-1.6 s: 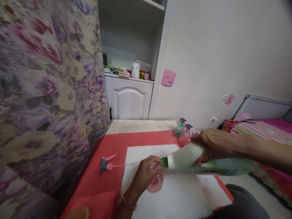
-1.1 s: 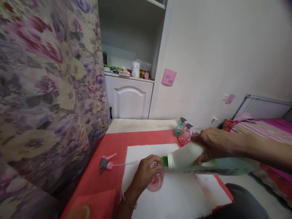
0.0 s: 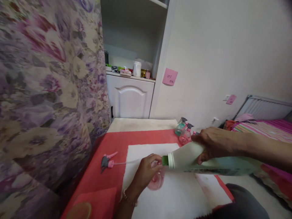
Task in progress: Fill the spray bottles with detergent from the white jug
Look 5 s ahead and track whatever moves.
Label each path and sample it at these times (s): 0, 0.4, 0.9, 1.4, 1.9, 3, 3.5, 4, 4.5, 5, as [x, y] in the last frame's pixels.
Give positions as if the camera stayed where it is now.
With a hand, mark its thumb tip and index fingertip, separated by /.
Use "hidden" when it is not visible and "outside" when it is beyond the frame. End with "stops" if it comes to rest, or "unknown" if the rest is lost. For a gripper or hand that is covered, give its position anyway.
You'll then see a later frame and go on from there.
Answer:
white detergent jug with green spout: [212, 161] [211, 161] [211, 160] [211, 161] [211, 164] [166, 136] [158, 138] stops
left hand: [161, 167]/[164, 164] [161, 166]/[164, 164] [161, 167]/[164, 164] [161, 167]/[164, 164] [161, 167]/[164, 164] [158, 169]/[158, 159] [156, 172]/[158, 162] [156, 171]/[157, 161] [145, 176]/[143, 168] [147, 215]/[139, 186]
right hand: [198, 163]/[201, 150] [198, 163]/[200, 149] [198, 162]/[199, 149] [197, 162]/[200, 149] [199, 164]/[203, 152] [173, 132]/[176, 134] [159, 142]/[159, 146] [159, 146]/[159, 145] [182, 189]/[178, 183] [183, 191]/[180, 188]

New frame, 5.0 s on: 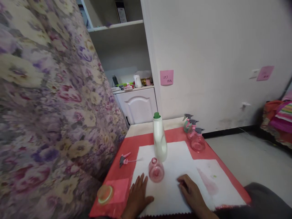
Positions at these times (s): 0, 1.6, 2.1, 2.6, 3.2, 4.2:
round clear pink spray bottle: [156, 171] [156, 171] [156, 171] [165, 177] [177, 184] [174, 183]
grey and pink trigger spray head with tube: [124, 160] [128, 163] [134, 178] [133, 180] [133, 179] [153, 145]
left hand: [150, 200]/[146, 178] [130, 159]/[128, 158] [134, 178]/[131, 177] [133, 187]/[130, 185] [135, 186]/[133, 184] [159, 152]/[152, 144]

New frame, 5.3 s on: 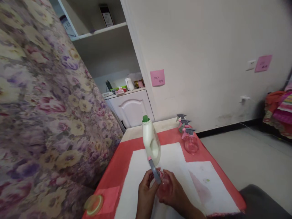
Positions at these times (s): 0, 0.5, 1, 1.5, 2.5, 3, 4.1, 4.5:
round clear pink spray bottle: [165, 186] [165, 186] [165, 186] [164, 187] [162, 192] stops
left hand: [161, 179]/[159, 171] [162, 177]/[162, 167] [161, 178]/[162, 166] [159, 179]/[161, 167] [148, 172]/[152, 165] [155, 166]/[156, 161] [157, 163]/[156, 150] [157, 163]/[158, 155]
right hand: [161, 201]/[164, 172] [163, 201]/[164, 171] [162, 202]/[164, 170] [162, 197]/[166, 168] [161, 179]/[158, 175] [162, 178]/[158, 173] [160, 178]/[158, 176] [162, 177]/[158, 174]

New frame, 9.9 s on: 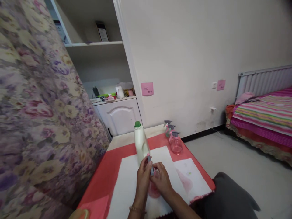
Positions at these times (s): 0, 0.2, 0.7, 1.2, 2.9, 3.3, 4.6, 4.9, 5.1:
round clear pink spray bottle: [154, 189] [154, 189] [154, 188] [154, 187] hidden [156, 182] stops

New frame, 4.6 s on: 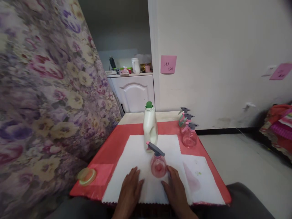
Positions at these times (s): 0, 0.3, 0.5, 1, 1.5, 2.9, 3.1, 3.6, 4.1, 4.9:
left hand: [141, 182]/[140, 172] [157, 173]/[153, 158] [157, 173]/[153, 161] [141, 173]/[138, 163] [139, 174]/[138, 165] stops
right hand: [166, 180]/[168, 167] [168, 182]/[168, 169] [169, 182]/[168, 168] [168, 181]/[168, 167] [167, 181]/[168, 169] [167, 182]/[167, 169] [167, 183]/[168, 169] [167, 183]/[167, 169] [154, 174]/[166, 156] [157, 171]/[165, 155]

